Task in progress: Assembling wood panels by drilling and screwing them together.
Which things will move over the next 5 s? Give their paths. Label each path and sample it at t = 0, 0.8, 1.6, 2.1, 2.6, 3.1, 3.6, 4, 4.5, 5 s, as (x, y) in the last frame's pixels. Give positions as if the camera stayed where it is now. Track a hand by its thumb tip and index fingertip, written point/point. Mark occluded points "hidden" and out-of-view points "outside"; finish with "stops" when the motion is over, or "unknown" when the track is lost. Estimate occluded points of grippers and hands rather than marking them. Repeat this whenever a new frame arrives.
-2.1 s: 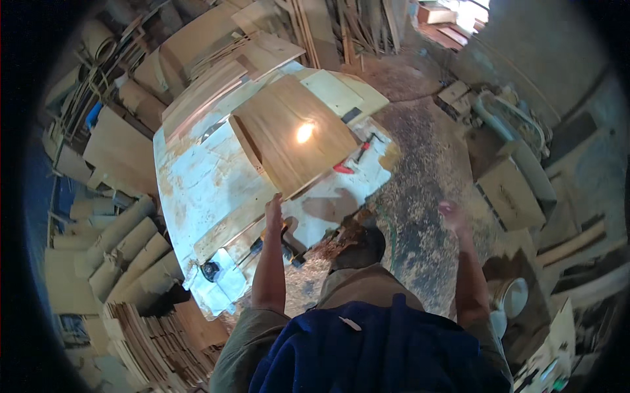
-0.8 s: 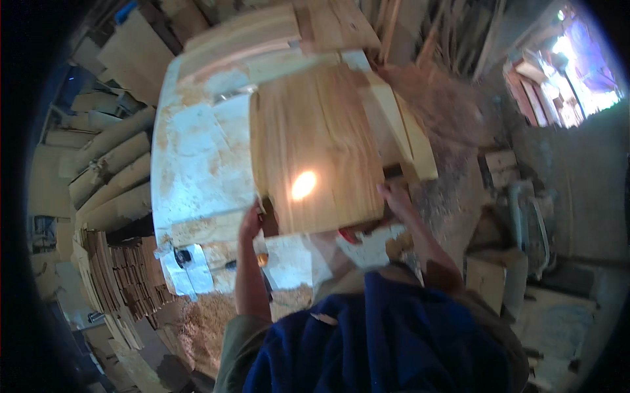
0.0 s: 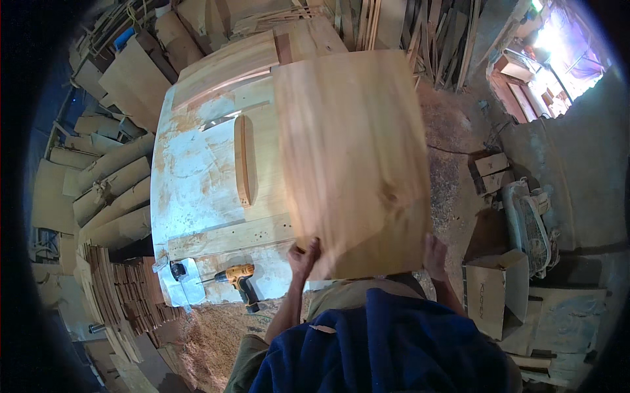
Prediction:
wood panel with a knot: (354, 162) (492, 137) (408, 56) (366, 41) (342, 44) (334, 54) (331, 53) (334, 55) stops
left hand: (316, 241)/(314, 246) (479, 178)/(470, 183) (418, 70)/(421, 79) (372, 39)/(375, 49) (334, 38)/(334, 48) (325, 40)/(313, 42) (345, 41)/(332, 41) (350, 41)/(338, 42) (398, 42)/(395, 47) (486, 114)/(485, 117)
right hand: (427, 235)/(426, 237) (531, 200)/(522, 203) (464, 61)/(471, 72) (413, 25)/(417, 33) (382, 22)/(388, 30) (370, 43)/(372, 51) (365, 45)/(371, 51) (375, 35)/(377, 41) (395, 40)/(396, 41) (446, 77)/(443, 80)

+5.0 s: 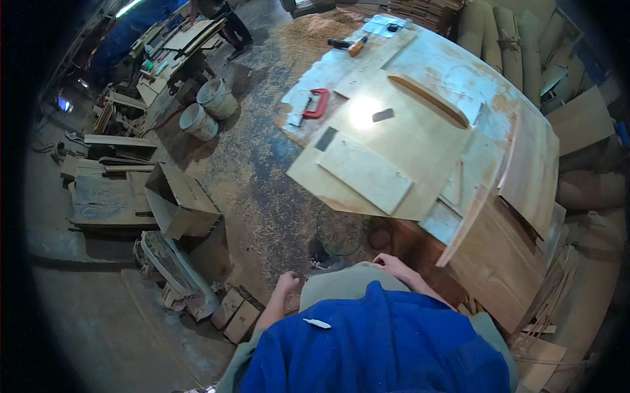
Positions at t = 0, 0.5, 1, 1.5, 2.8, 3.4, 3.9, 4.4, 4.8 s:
plywood jig with wooden blocks: (389, 145) (389, 145) (389, 145) (389, 145) (405, 121) (386, 115) (373, 92) (385, 78) (397, 49)
left hand: (298, 279)/(299, 277) (211, 244)/(213, 244) (204, 153)/(204, 154) (231, 94)/(231, 97) (355, 81)/(352, 86) (333, 79)/(336, 84) (325, 45)/(324, 49) (321, 14)/(321, 17) outside
right hand: (373, 266)/(375, 264) (234, 164)/(234, 171) (209, 92)/(215, 90) (262, 103)/(259, 114) (325, 136)/(320, 140) (312, 146)/(312, 149) (304, 110)/(304, 118) (306, 110)/(309, 111) (323, 21)/(326, 28)

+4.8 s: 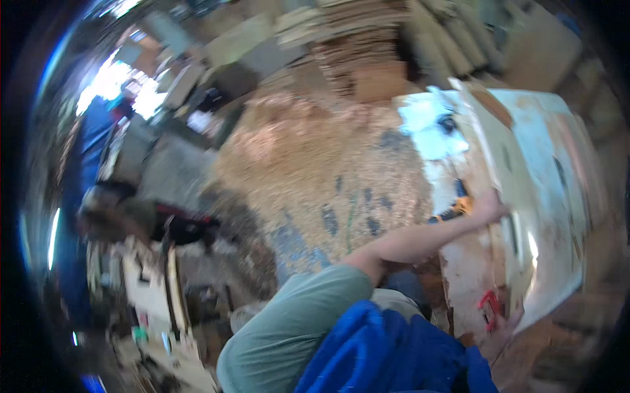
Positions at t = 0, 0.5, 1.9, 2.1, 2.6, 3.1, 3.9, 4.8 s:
plywood jig with wooden blocks: (517, 196) (498, 93) (480, 45) (491, 47) (507, 59) (506, 65) (510, 78) (512, 96)
left hand: (505, 210)/(496, 211) (454, 80)/(455, 81) (450, 14)/(447, 12) (457, 14)/(454, 12) (470, 25)/(469, 24) (468, 26)/(467, 28) (503, 33)/(501, 37) (511, 44)/(507, 49)
right hand: (502, 286)/(495, 281) (526, 187)/(520, 185) (504, 82)/(506, 89) (514, 89)/(515, 97) (525, 102)/(524, 112) (474, 49)/(471, 50) (473, 50)/(468, 53) (479, 58)/(477, 61)

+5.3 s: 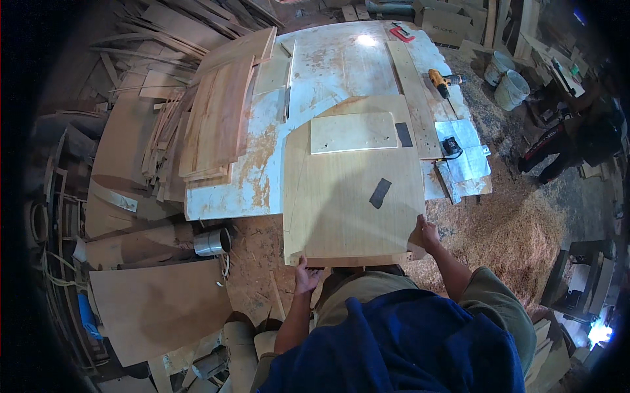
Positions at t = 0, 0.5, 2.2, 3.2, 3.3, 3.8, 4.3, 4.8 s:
plywood jig with wooden blocks: (354, 180) (355, 177) (339, 173) stops
wood panel with a dark streak: (217, 116) (217, 116) (192, 139) (186, 137) (183, 139) (193, 138) (201, 151) (188, 153)
left hand: (303, 255)/(310, 253) (310, 254)/(316, 251) (216, 299)/(218, 299) (176, 159)/(180, 162) (173, 161)/(177, 165) (179, 163)/(185, 165) (187, 187)/(190, 184) (180, 181)/(183, 179)
right hand: (422, 215)/(418, 224) (425, 207)/(421, 216) (215, 185)/(231, 186) (203, 188)/(201, 191) (201, 191)/(199, 194) (218, 189)/(217, 190) (230, 203)/(232, 202) (217, 186)/(218, 188)

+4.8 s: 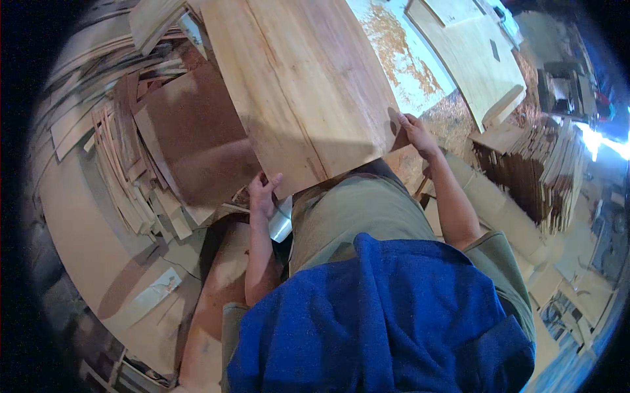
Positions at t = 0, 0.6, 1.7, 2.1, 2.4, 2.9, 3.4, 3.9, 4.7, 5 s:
wood panel with a dark streak: (300, 88) (301, 92) (295, 53) (317, 59) (348, 14) (473, 61) (484, 51) (483, 41) (469, 40) (471, 48)
left hand: (277, 174)/(274, 167) (273, 177)/(273, 173) (237, 120)/(249, 116) (245, 129)/(249, 133) (256, 127)/(252, 127) (477, 138)/(466, 116) (493, 62)/(489, 49) (463, 10)/(460, 7) (429, 11)/(427, 8) (377, 6)/(390, 16)
right hand: (400, 116)/(394, 122) (391, 124)/(390, 140) (374, 98)/(380, 106) (393, 118)/(388, 127) (416, 135)/(406, 142) (439, 141)/(423, 132) (451, 126)/(435, 118) (447, 112)/(430, 113) (448, 121)/(433, 114) (452, 126)/(438, 119)

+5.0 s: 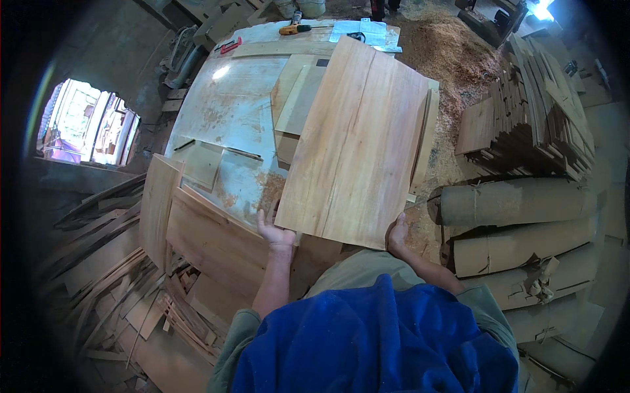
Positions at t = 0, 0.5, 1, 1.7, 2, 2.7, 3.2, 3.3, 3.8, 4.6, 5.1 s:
wood panel with a dark streak: (356, 145) (352, 150) (361, 147) (359, 148) (364, 158) (376, 170) (371, 184) (378, 172) (401, 164) (403, 159) (401, 150)
left hand: (262, 208)/(278, 198) (273, 208)/(283, 202) (281, 202)/(290, 198) (292, 233)/(296, 229) (311, 275)/(313, 271) (368, 291)/(373, 282) (369, 299)/(373, 301) (366, 289)/(372, 292) (382, 300)/(382, 305) (397, 267)/(402, 271) (398, 252)/(399, 258)
right hand: (404, 213)/(391, 215) (400, 212)/(391, 219) (402, 211)/(396, 216) (395, 217)/(399, 230) (425, 238)/(430, 238) (427, 101)/(425, 97) (407, 102)/(412, 99) (408, 93)/(414, 93) (428, 79)/(436, 86) (419, 79)/(427, 84) (423, 70)/(430, 75)

